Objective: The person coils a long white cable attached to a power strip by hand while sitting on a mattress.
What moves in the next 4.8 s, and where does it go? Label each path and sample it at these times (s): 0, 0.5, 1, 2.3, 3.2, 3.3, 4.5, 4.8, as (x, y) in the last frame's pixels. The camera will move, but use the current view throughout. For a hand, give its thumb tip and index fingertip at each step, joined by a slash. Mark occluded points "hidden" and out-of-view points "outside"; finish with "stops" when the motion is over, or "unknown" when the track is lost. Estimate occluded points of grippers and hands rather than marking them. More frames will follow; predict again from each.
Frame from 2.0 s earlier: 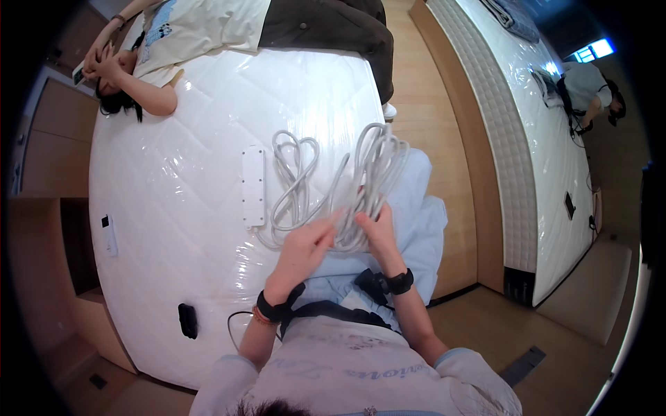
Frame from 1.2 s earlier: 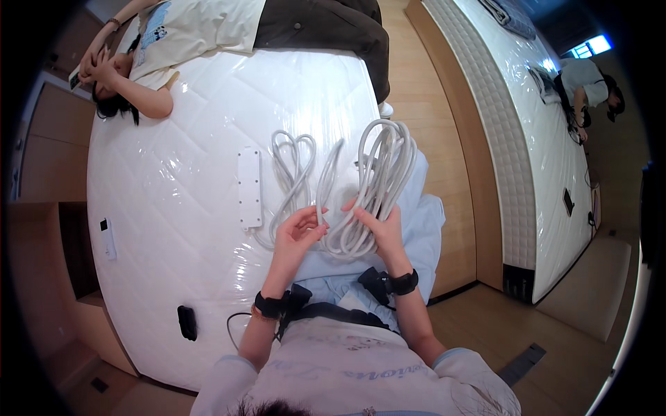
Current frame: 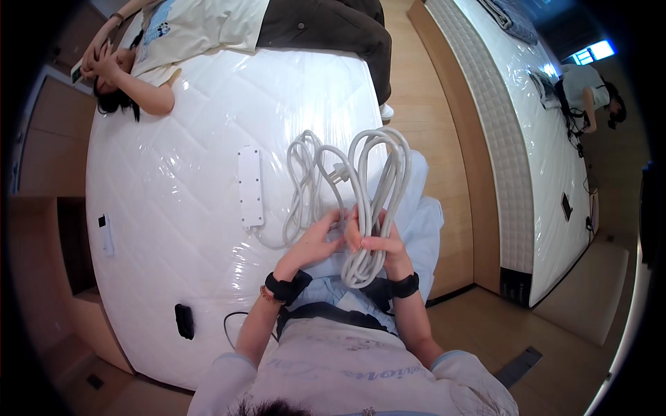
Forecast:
white power strip with long cable: (369, 203) (383, 190) (360, 181) (366, 161) (353, 163) (370, 166) (390, 179) (348, 168)
left hand: (343, 233)/(344, 213) (324, 222)/(330, 220) (353, 222)/(347, 224) (306, 203)/(293, 193) (274, 199)/(276, 199) (257, 193)/(261, 192) (256, 202)/(264, 201) (230, 201)/(239, 195)
right hand: (366, 241)/(355, 212) (364, 214)/(370, 203) (356, 198)/(361, 191) (359, 192)/(352, 174) (353, 185)/(353, 176) (367, 179)/(369, 171) (392, 185)/(397, 171) (336, 180)/(345, 167)

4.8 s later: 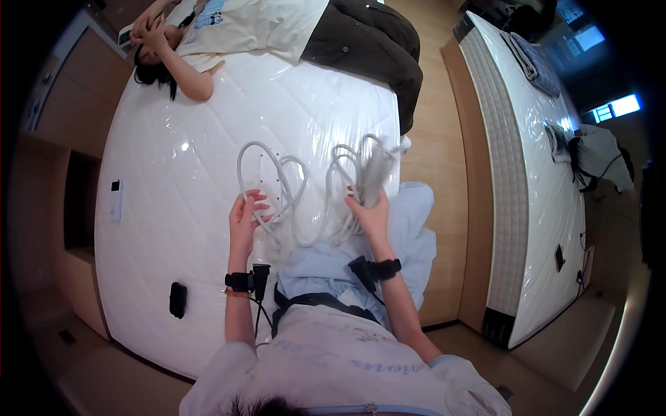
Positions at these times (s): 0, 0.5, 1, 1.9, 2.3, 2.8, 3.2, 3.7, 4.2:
white power strip with long cable: (362, 189) (315, 192) (325, 194) (352, 200) (351, 201) (340, 201) (339, 200) (351, 200) (346, 199)
left hand: (250, 198)/(258, 194) (262, 217)/(258, 210) (320, 219)/(308, 225) (285, 205)/(280, 209) (307, 217)/(293, 209) (308, 206)/(306, 194) (323, 210)/(333, 209) (313, 207)/(313, 204) (320, 204)/(316, 199)
right hand: (349, 198)/(360, 188) (317, 208)/(328, 202) (325, 204)/(323, 203) (343, 208)/(342, 201) (339, 210)/(340, 203) (331, 210)/(331, 206) (334, 212)/(330, 202) (350, 204)/(342, 201) (340, 208)/(339, 199)

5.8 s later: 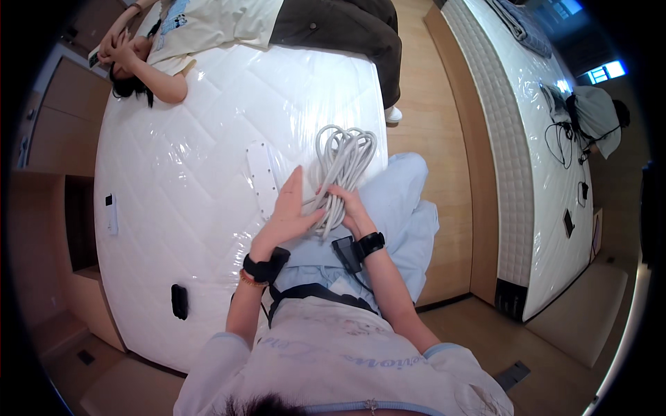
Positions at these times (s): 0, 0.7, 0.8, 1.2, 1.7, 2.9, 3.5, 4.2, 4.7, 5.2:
white power strip with long cable: (337, 179) (340, 178) (339, 178) (331, 176) (271, 179) (274, 193) (288, 192) (287, 196) (292, 188) (302, 187)
left hand: (321, 211)/(298, 165) (289, 239)/(288, 232) (292, 230)/(285, 210) (326, 193)/(319, 177) (286, 210)/(282, 188) (307, 202)/(303, 198) (311, 192)/(310, 193) (325, 207)/(321, 190) (302, 192)/(312, 194) (322, 198)/(331, 193)
right hand: (327, 189)/(325, 183) (330, 184)/(328, 179) (328, 183)/(328, 178) (321, 190)/(321, 181) (293, 169)/(284, 176) (389, 162)/(380, 182) (356, 190)/(345, 198) (337, 185)/(331, 186) (327, 187)/(324, 199) (323, 191)/(324, 197)

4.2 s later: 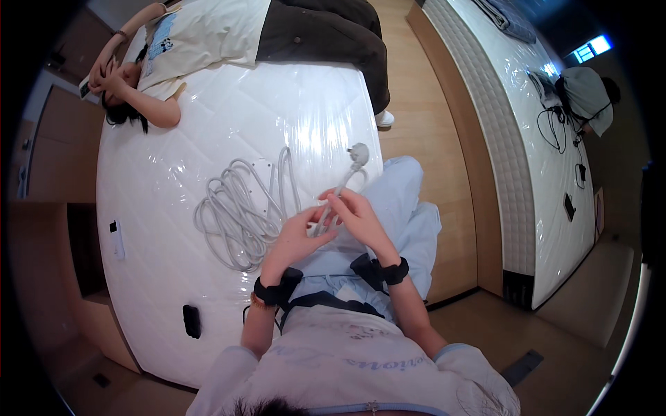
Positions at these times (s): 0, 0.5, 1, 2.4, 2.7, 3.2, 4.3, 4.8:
white power strip with long cable: (286, 213) (290, 204) (299, 203) (315, 207) (321, 203) (310, 206) (314, 210) (336, 212)
left hand: (324, 220)/(319, 204) (301, 207)/(310, 208) (320, 212)/(329, 206) (331, 229)/(331, 214) (323, 220)/(328, 216) (332, 230)/(333, 222) (283, 222)/(283, 211) (274, 214)/(274, 207)
right hand: (333, 198)/(327, 199) (324, 200)/(323, 212) (320, 205)/(322, 210) (344, 193)/(345, 188) (345, 198)/(346, 180) (328, 203)/(338, 191) (346, 199)/(347, 187) (374, 190)/(377, 179)

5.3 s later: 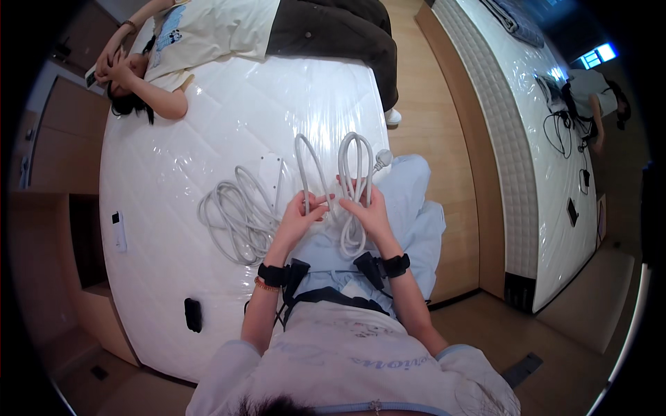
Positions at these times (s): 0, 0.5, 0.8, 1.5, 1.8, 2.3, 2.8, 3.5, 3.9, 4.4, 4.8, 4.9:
white power strip with long cable: (333, 198) (362, 195) (363, 196) (358, 198) (357, 199) (337, 187) (296, 187) (288, 191) (298, 190) (339, 189) (347, 190) (349, 190)
left hand: (324, 206)/(317, 204) (297, 213)/(293, 205) (306, 212)/(303, 204) (299, 205)/(297, 209) (309, 202)/(304, 207) (335, 233)/(328, 195) (329, 224)/(321, 200) (311, 211)/(312, 196) (320, 227)/(322, 212) (303, 197)/(322, 203) (310, 204)/(312, 205) (302, 199)/(304, 200)
right hand: (343, 198)/(347, 184) (374, 184)/(377, 180) (373, 185)/(377, 181) (352, 194)/(354, 187) (351, 197)/(351, 191) (332, 194)/(340, 180) (323, 193)/(329, 172) (317, 217)/(318, 210) (324, 197)/(327, 179) (337, 182)/(332, 185) (342, 195)/(335, 189) (344, 200)/(338, 188)

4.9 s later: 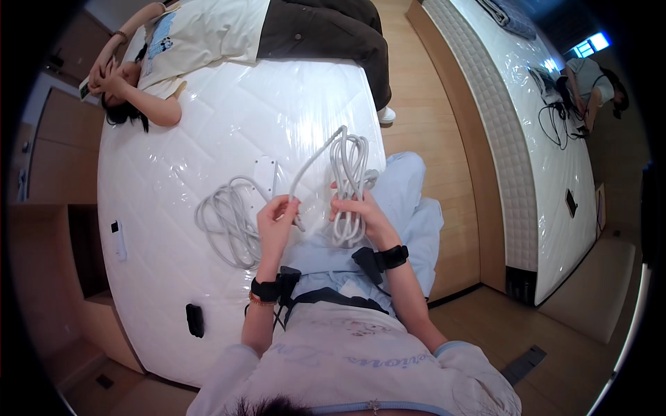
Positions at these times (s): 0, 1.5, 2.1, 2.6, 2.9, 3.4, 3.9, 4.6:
left hand: (297, 201)/(299, 202) (325, 210)/(324, 191) (311, 213)/(309, 192) (309, 216)/(307, 210) (310, 211)/(309, 197) (307, 208)/(300, 186) (315, 208)/(318, 190) (282, 202)/(279, 188)

